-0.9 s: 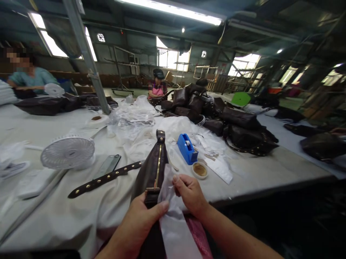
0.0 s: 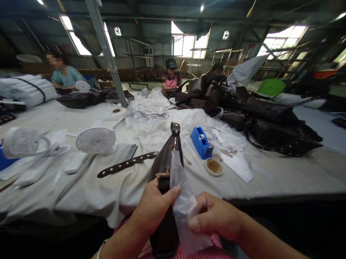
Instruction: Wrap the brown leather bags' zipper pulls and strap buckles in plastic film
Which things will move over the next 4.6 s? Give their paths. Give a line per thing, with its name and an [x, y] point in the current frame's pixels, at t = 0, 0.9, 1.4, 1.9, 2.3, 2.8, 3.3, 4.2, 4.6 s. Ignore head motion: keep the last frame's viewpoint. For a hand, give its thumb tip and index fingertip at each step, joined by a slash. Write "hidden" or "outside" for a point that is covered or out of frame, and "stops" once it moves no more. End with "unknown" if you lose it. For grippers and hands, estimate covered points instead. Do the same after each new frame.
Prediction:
brown leather bag with studded strap: [165, 164] [165, 161] [161, 160] [159, 161] [164, 155] [158, 164] [156, 164] [154, 175] [154, 178]
small translucent plastic film piece: [185, 205] [185, 162] [175, 168] [172, 170] [172, 169] [175, 158] [171, 159] [162, 169] [170, 168]
left hand: [182, 186]/[177, 181] [172, 177]/[174, 187] [171, 179]/[165, 177] [169, 179]/[163, 177] [166, 175]/[170, 186] [168, 177]/[172, 188] [166, 176]/[169, 186] [172, 181]/[178, 198] [173, 197]/[176, 210]
right hand: [193, 226]/[195, 234] [180, 168]/[180, 170] [176, 174]/[174, 187] [187, 168]/[190, 188] [178, 169]/[181, 177] [180, 163]/[182, 174] [178, 164]/[178, 174] [172, 172]/[172, 183] [174, 176]/[173, 183]

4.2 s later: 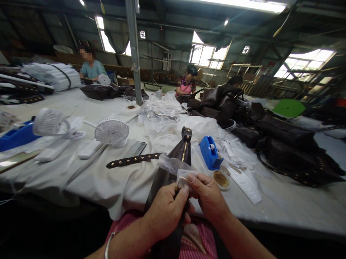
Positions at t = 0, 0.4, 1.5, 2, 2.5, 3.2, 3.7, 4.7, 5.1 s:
brown leather bag with studded strap: [170, 175] [171, 178] [168, 183] [168, 184] [167, 182] [163, 177] [167, 180] [168, 179] [167, 182]
small translucent plastic film piece: [178, 171] [187, 172] [182, 173] [183, 177] [191, 180] [177, 181] [173, 175] [171, 170] [172, 171]
left hand: [189, 185]/[191, 203] [190, 201]/[190, 214] [188, 204]/[190, 223] [192, 209]/[190, 224] [186, 207]/[188, 220] [187, 210]/[189, 220] [181, 197]/[183, 202] [177, 198]/[177, 207] [178, 199]/[177, 207]
right hand: [189, 176]/[186, 187] [191, 180]/[188, 187] [190, 190]/[192, 205] [188, 194]/[190, 206] [187, 198]/[187, 192] [186, 195]/[184, 204] [188, 192]/[185, 187] [182, 190]/[178, 188] [184, 190]/[180, 193]

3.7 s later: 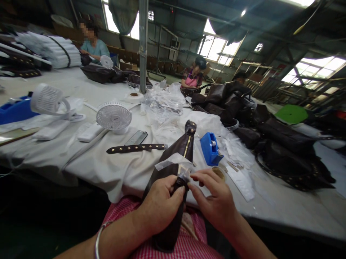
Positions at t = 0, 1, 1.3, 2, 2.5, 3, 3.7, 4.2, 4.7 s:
brown leather bag with studded strap: [172, 170] [172, 169] [171, 172] [169, 169] [169, 170] [170, 173] [179, 162] [177, 178] [179, 171]
small translucent plastic film piece: [178, 165] [177, 161] [177, 162] [181, 170] [179, 172] [180, 168] [187, 169] [180, 173] [180, 167]
left hand: [186, 188]/[187, 192] [181, 189]/[180, 197] [181, 189]/[180, 197] [182, 185]/[178, 196] [179, 181]/[175, 192] [175, 198]/[171, 213] [174, 190]/[177, 195] [166, 187]/[168, 191] [170, 183]/[173, 188]
right hand: [193, 183]/[191, 179] [187, 181]/[182, 179] [189, 181]/[184, 184] [188, 191]/[185, 194] [186, 195]/[182, 203] [187, 192]/[182, 199] [190, 199]/[186, 203] [173, 241]/[168, 240] [184, 203]/[184, 215]

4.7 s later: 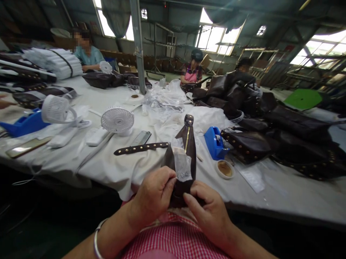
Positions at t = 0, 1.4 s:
small translucent plastic film piece: [182, 162] [182, 188]
left hand: [173, 178]/[176, 182] [182, 218]/[187, 226]
right hand: [188, 196]/[189, 208] [190, 189]/[186, 192]

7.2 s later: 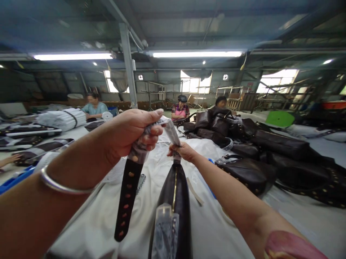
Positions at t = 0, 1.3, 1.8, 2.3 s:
brown leather bag with studded strap: [174, 209] [175, 212] [173, 216] [165, 224]
long clear plastic sleeve: [159, 124] [130, 205] [118, 217] [126, 218]
right hand: [169, 146]/[170, 150] [176, 160]/[176, 158] [177, 160]/[178, 159] [182, 166]/[180, 166]

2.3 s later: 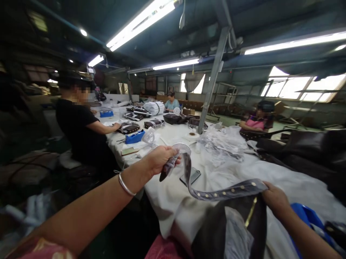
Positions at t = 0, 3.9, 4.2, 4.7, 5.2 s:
brown leather bag with studded strap: [235, 227] [243, 230] [247, 224] [249, 223] [244, 220]
long clear plastic sleeve: [197, 193] [212, 197] [223, 194] [237, 187] [236, 179]
left hand: [181, 148]/[178, 154] [193, 199]/[190, 205] [218, 177]/[217, 176] [273, 180]/[260, 182] [281, 155]/[271, 162]
right hand: [260, 185]/[255, 184] [260, 179]/[260, 178] [260, 177]/[260, 175] [262, 179]/[262, 171] [250, 172]/[250, 174]

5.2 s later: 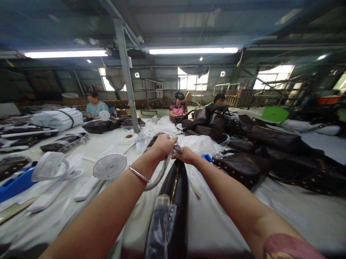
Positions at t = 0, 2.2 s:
brown leather bag with studded strap: [172, 201] [146, 217]
long clear plastic sleeve: [161, 169] [120, 206]
left hand: [178, 136]/[174, 144] [133, 218]/[138, 220]

